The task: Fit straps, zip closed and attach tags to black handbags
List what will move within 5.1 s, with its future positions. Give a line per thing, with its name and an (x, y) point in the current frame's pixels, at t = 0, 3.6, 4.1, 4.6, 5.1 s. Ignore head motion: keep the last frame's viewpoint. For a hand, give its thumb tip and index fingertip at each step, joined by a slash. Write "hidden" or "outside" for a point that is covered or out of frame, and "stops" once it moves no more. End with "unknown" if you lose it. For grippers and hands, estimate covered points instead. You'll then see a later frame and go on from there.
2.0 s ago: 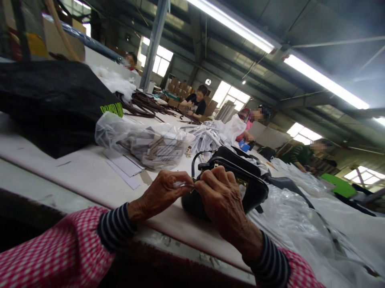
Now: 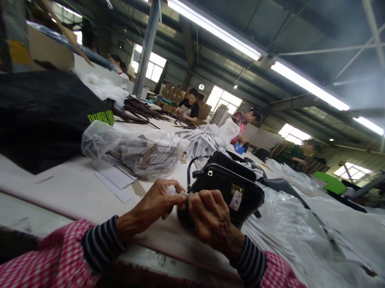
black handbag: (223, 189) (224, 198) stops
bunch of white tissue slips: (171, 190) hidden hidden (174, 206) (181, 213)
small white paper wrap: (184, 194) hidden hidden (190, 202) (190, 201)
right hand: (194, 209)/(188, 208) (375, 267)/(372, 271) unknown

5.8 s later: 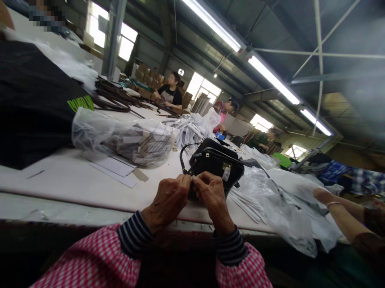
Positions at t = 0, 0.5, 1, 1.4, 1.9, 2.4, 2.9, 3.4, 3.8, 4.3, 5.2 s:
bunch of white tissue slips: hidden hidden hidden hidden hidden hidden (185, 180) hidden hidden hidden (181, 188)
left hand: (182, 183)/(185, 189) (180, 185)/(184, 191) (184, 185)/(187, 191) (187, 182)/(187, 189) (188, 179)/(183, 187) (195, 178)/(187, 190) (200, 182)/(191, 194) (179, 185)/(184, 195) (179, 186)/(188, 192) (188, 182)/(184, 192) (196, 189)/(190, 197)
right hand: (193, 176)/(194, 185) (193, 177)/(193, 180) (197, 183)/(190, 183) (197, 184)/(189, 182) (199, 185)/(191, 180) (196, 181)/(193, 183) (195, 184)/(193, 183) (197, 185)/(191, 175) (197, 181)/(193, 181) (196, 183)/(194, 186) (209, 200)/(203, 193)

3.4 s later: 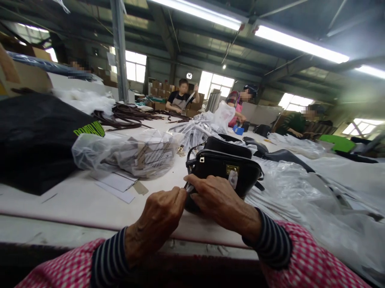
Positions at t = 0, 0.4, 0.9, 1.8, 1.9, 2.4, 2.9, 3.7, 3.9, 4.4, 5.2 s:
bunch of white tissue slips: hidden hidden hidden (175, 201) (170, 203) (149, 213) (142, 212) (146, 223) (146, 203) (163, 188) (167, 183)
small white paper wrap: hidden hidden hidden hidden hidden (159, 236) (158, 233) (169, 221) (168, 203) (176, 188) (177, 182)
left hand: (174, 197)/(180, 209) (174, 198)/(183, 205) (183, 193)/(180, 205) (192, 201)/(188, 211) (192, 207)/(184, 218) (151, 184)/(158, 192) (140, 185)/(145, 190) (171, 222)/(169, 230) (168, 201)/(168, 209) (175, 187)/(177, 187) (177, 185)/(180, 186)
right hand: (196, 196)/(187, 184) (194, 191)/(191, 191) (195, 193)/(194, 196) (212, 214)/(204, 205) (213, 216)/(204, 209) (173, 244)/(174, 236) (161, 232)/(167, 248) (173, 224)/(179, 240) (186, 197)/(181, 201) (191, 188)/(187, 195) (193, 184)/(186, 186)

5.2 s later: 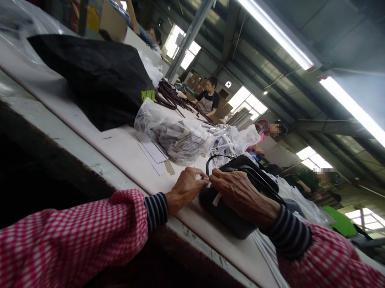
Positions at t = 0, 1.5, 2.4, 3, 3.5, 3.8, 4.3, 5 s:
left hand: (207, 183)/(208, 185) (216, 188)/(212, 191) (210, 182)/(207, 189) (208, 174)/(206, 178) (224, 179)/(213, 186) (221, 178)/(211, 186) (217, 174)/(210, 181) (226, 180)/(215, 189)
right hand: (220, 191)/(212, 188) (217, 184)/(213, 187) (218, 186)/(217, 187) (220, 188)/(217, 188) (215, 183)/(218, 187) stops

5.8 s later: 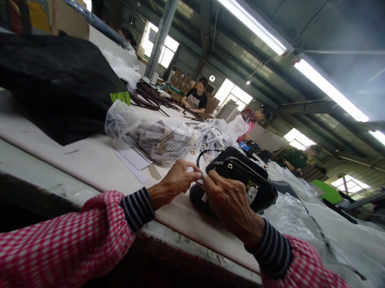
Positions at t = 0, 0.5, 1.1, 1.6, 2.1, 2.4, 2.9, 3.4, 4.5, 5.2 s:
bunch of white tissue slips: (189, 170) (188, 170) (188, 171) (192, 179) (193, 181) (192, 180) (192, 179) (193, 180) (189, 174) (190, 175)
small white paper wrap: (200, 180) (200, 181) (200, 180) (201, 181) (203, 176) (204, 173) (202, 176) hidden (202, 171) hidden
left hand: (205, 175)/(203, 179) (204, 177)/(203, 180) (205, 176)/(203, 180) (204, 187)/(207, 185) (201, 181)/(204, 185) (200, 180)/(204, 184) (200, 179)/(203, 174) (203, 179)/(201, 187) (205, 175)/(200, 177) (205, 178)/(203, 179)
right hand: (206, 183)/(205, 187) (207, 184)/(207, 189) (212, 184)/(207, 189) (214, 184)/(209, 185) (212, 182)/(210, 186) (210, 181)/(208, 181) (210, 181)/(208, 184) (213, 183)/(207, 183) (207, 175)/(203, 173) (209, 180)/(201, 177)

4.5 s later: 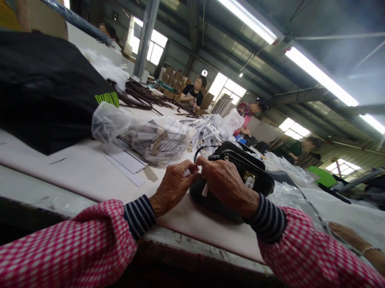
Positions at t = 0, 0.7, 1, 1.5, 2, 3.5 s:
bunch of white tissue slips: (186, 173) (187, 174) (188, 175) (190, 177) (188, 172) (190, 184)
small white paper wrap: (199, 169) hidden hidden hidden (200, 177) hidden
left hand: (203, 173)/(198, 175) (203, 176)/(200, 176) (204, 177)/(201, 177) (202, 179)/(199, 182) (202, 176)/(199, 177) (208, 174)/(199, 189)
right hand: (205, 172)/(200, 171) (207, 178)/(198, 175) (207, 178)/(202, 178) (208, 181)/(204, 183) (207, 181)/(204, 186) (205, 184)/(201, 185)

